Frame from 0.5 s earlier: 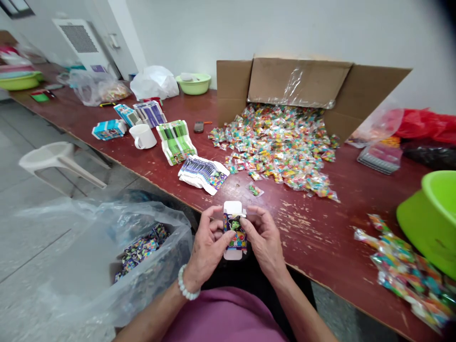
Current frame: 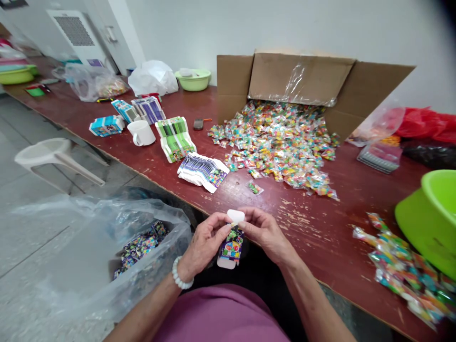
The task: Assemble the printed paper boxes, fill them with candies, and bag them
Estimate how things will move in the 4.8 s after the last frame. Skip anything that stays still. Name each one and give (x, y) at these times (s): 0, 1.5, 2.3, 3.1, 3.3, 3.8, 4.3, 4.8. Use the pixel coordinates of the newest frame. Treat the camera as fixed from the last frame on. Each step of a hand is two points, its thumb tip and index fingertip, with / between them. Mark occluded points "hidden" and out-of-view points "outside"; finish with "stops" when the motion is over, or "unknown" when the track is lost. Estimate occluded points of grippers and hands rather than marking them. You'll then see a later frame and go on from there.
purple printed paper box: (232, 243) (225, 217) (227, 225) (227, 238) (228, 238) (229, 241) (221, 238) (164, 221)
left hand: (233, 227)/(230, 224) (231, 211)/(228, 207) (228, 229)/(224, 214) (233, 218)/(239, 224) (230, 212)/(238, 224) (233, 215)/(243, 221) (221, 214)/(226, 215) (167, 208)/(173, 208)
right hand: (239, 223)/(238, 217) (255, 188)/(257, 186) (241, 221)/(240, 215) (236, 225)/(235, 220) (237, 223)/(235, 225) (235, 224)/(237, 228) (217, 259)/(220, 218) (219, 229)/(232, 196)

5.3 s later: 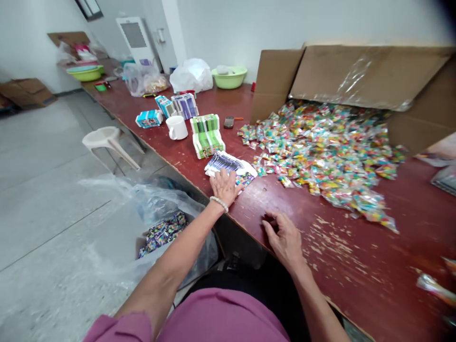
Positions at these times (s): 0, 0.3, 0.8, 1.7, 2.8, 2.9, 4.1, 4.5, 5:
purple printed paper box: (244, 180) (244, 180) (245, 178) (246, 180) (272, 239) (275, 235) (266, 252) (267, 251) (269, 224)
left hand: (244, 182)/(234, 175) (243, 183)/(235, 176) (240, 179)/(233, 179) (238, 174)/(236, 180) (291, 250)/(283, 248) (289, 246)/(282, 237) (267, 217)/(281, 230) (268, 217)/(282, 232) (275, 216)/(270, 207)
right hand: (267, 221)/(265, 214) (267, 221)/(266, 214) (267, 221)/(264, 214) (280, 211)/(277, 205) (284, 231)/(276, 226) (286, 227)/(286, 222) (280, 234)/(278, 237) (281, 233)/(278, 237) (289, 184)/(287, 180)

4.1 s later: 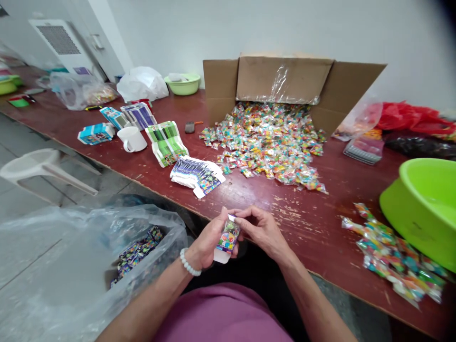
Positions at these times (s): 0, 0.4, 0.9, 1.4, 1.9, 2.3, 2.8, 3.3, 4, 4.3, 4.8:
purple printed paper box: (228, 237) (228, 236) (230, 214) (218, 207) (231, 221) (231, 231) (226, 230) (230, 237) (232, 238) (226, 238) hidden
small clear candy packet: (248, 173) (248, 173) (246, 171) (243, 186) (246, 216) hidden hidden hidden hidden hidden hidden
left hand: (227, 208)/(243, 216) (227, 207)/(244, 218) (234, 205)/(231, 199) (217, 200)/(211, 193) (231, 225)/(225, 212) (238, 227)/(240, 219) (226, 208)/(235, 219) (230, 211)/(243, 223) (227, 211)/(243, 225) (229, 211)/(239, 229) unknown
right hand: (237, 219)/(238, 222) (237, 217)/(237, 222) (247, 176)/(246, 173) (247, 185)/(249, 188) (245, 207)/(248, 201) (242, 214)/(237, 213) (240, 218)/(236, 211) (241, 221)/(235, 219) (236, 222)/(236, 224) (234, 227)/(228, 224) (225, 186)/(226, 180)

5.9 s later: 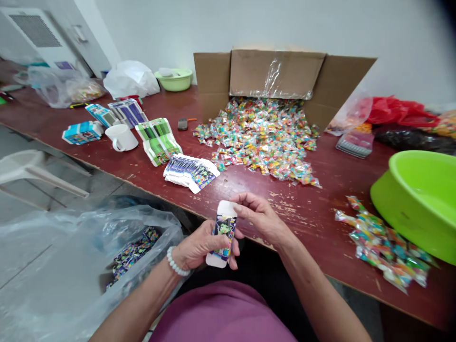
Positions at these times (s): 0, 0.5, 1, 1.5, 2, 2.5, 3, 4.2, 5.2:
purple printed paper box: (222, 237) (229, 221) (228, 233) (227, 237) (226, 234) (224, 236) (222, 236) (224, 222) (225, 244)
left hand: (232, 244)/(240, 239) (234, 224)/(227, 212) (230, 226)/(226, 215) (229, 222)/(231, 209) (220, 209)/(237, 228) (221, 210)/(241, 222) (221, 209)/(233, 209) (222, 224)/(213, 214) (229, 220)/(238, 224)
right hand: (234, 207)/(232, 205) (235, 211)/(235, 211) (236, 212)/(236, 217) (233, 217)/(233, 218) (230, 213)/(230, 217) (230, 215)/(231, 221) (230, 219)/(225, 223) (250, 204)/(250, 209) (231, 226)/(229, 219)

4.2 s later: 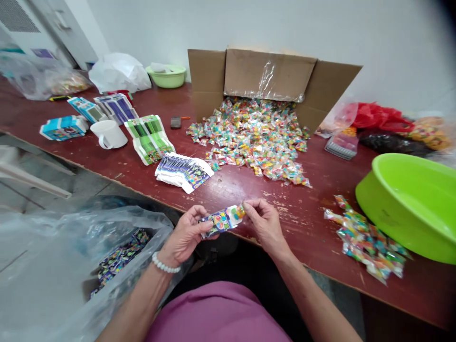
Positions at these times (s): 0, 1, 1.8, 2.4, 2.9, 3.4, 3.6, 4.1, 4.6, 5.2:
purple printed paper box: (218, 222) (220, 245) (216, 240) (145, 219) hidden hidden hidden hidden hidden hidden
purple printed paper box: (197, 177) (197, 177) (197, 177) (197, 177) (196, 177) (198, 211) (202, 240) (204, 233) (210, 225) (212, 238)
left hand: (216, 224)/(206, 214) (223, 220)/(232, 224) (214, 209)/(231, 217) (146, 214)/(153, 209) (140, 222)/(139, 217) (174, 210)/(179, 205) (207, 241)/(224, 236) (219, 230)/(221, 231) (214, 222)/(202, 202) (215, 223)/(208, 205)
right hand: (244, 204)/(244, 208) (225, 227)/(223, 219) (221, 222)/(221, 225) (214, 193)/(217, 186) (201, 180)/(211, 172) (212, 196)/(213, 200) (213, 213)/(212, 218) (215, 218)/(212, 216) (219, 211)/(219, 207) (218, 214)/(220, 212)

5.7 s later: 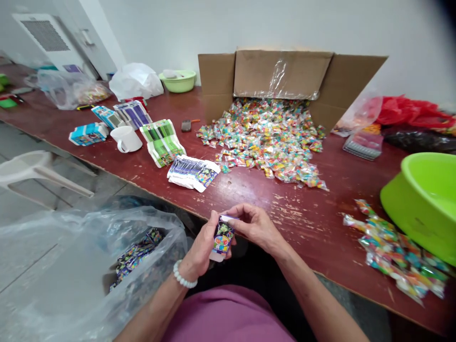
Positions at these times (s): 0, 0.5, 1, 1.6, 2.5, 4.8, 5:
purple printed paper box: (222, 238) (220, 237) (232, 247) (214, 263) (236, 243) hidden hidden
small clear candy packet: hidden hidden (320, 184) (276, 199) hidden hidden hidden
left hand: (217, 211)/(234, 220) (218, 211)/(231, 214) (234, 243)/(235, 234) (218, 270)/(220, 263) (244, 242)/(247, 239) (138, 233)/(136, 229) (157, 217)/(158, 211)
right hand: (227, 221)/(227, 219) (226, 221)/(227, 225) (313, 181)/(318, 173) (281, 198)/(280, 198) (250, 230)/(247, 228) (205, 181)/(212, 167) (215, 173)/(218, 173)

